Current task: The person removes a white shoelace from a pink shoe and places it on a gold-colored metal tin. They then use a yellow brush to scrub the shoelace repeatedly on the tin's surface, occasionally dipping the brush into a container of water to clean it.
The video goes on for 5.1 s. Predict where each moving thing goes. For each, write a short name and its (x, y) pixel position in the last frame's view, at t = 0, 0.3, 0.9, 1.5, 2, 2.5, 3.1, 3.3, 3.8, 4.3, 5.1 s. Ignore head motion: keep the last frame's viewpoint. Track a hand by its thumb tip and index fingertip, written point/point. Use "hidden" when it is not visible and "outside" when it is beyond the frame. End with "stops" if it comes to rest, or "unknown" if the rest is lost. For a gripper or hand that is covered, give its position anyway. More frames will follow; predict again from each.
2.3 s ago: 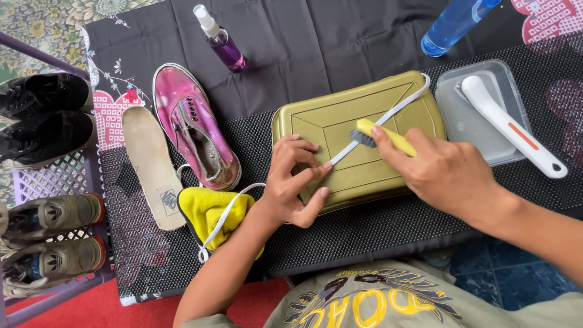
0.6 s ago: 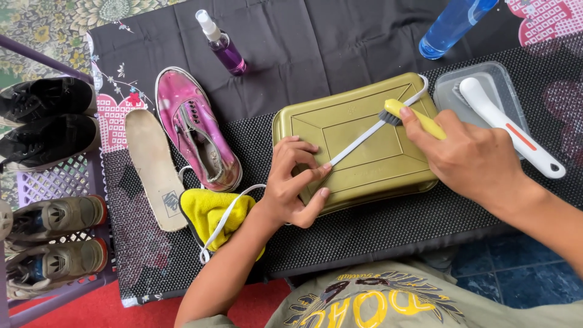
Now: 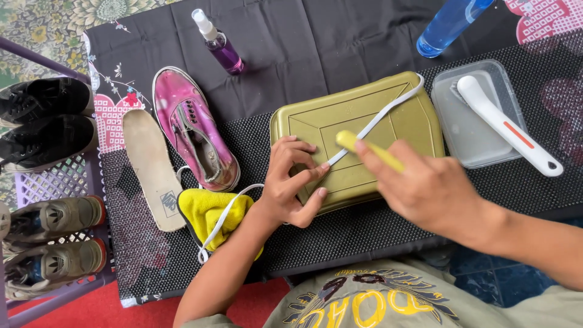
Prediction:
yellow scrub brush: (373, 152) (374, 152) (407, 123) (363, 166) (381, 146) (409, 122) (367, 158) (373, 151) (405, 124) (365, 162) (401, 126)
right hand: (383, 171)/(357, 142) (387, 163)/(359, 145) (428, 133)/(396, 115) (371, 183)/(349, 159) (403, 156)/(371, 141) (422, 135)/(398, 114) (378, 171)/(356, 155) (388, 163)/(361, 147) (419, 138)/(393, 118) (381, 173)/(352, 154) (425, 132)/(395, 123)

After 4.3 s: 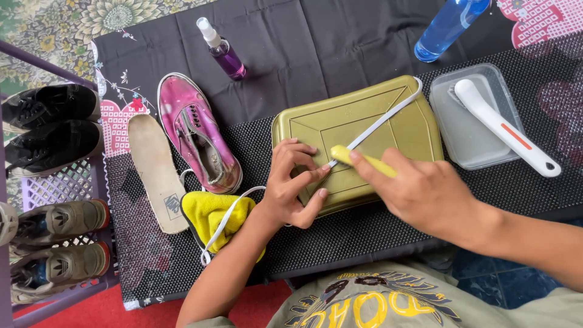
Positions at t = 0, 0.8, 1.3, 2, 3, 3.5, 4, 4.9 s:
yellow scrub brush: (366, 162) (401, 127) (378, 152) (391, 138) (361, 164) (398, 127) (442, 109) (472, 131)
right hand: (382, 173)/(353, 155) (424, 133)/(395, 124) (391, 166)/(362, 141) (415, 148)/(380, 132) (369, 179)/(347, 159) (414, 137)/(389, 124) (447, 123)/(433, 97) (473, 145)/(478, 130)

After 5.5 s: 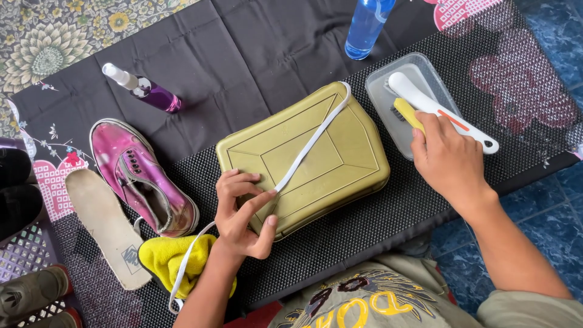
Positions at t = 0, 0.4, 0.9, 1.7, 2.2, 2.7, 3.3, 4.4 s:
yellow scrub brush: (415, 121) (415, 122) (414, 122) (414, 122) (437, 113) (440, 122) (444, 134) (334, 115)
right hand: (420, 133)/(422, 119) (420, 133)/(421, 118) (420, 133)/(421, 118) (420, 133)/(422, 118) (447, 127)/(447, 106) unknown

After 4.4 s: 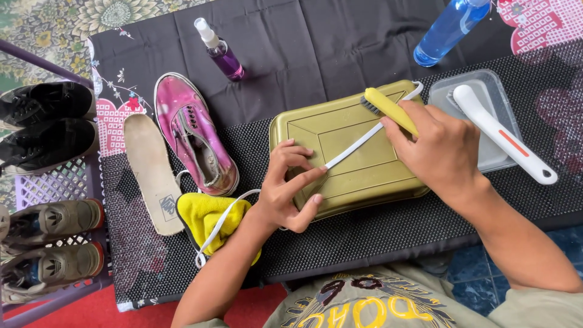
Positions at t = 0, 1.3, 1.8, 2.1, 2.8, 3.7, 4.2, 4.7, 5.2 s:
yellow scrub brush: (395, 112) (349, 175) (374, 154) (397, 134) (366, 165) (400, 135) (370, 158) (397, 131) (366, 164)
right hand: (390, 118)/(401, 111) (360, 194)/(342, 166) (387, 172)/(364, 146) (406, 157)/(387, 128) (379, 178)/(352, 157) (405, 159)/(387, 121) (387, 170)/(359, 152) (410, 147)/(388, 123) (378, 177)/(350, 150)

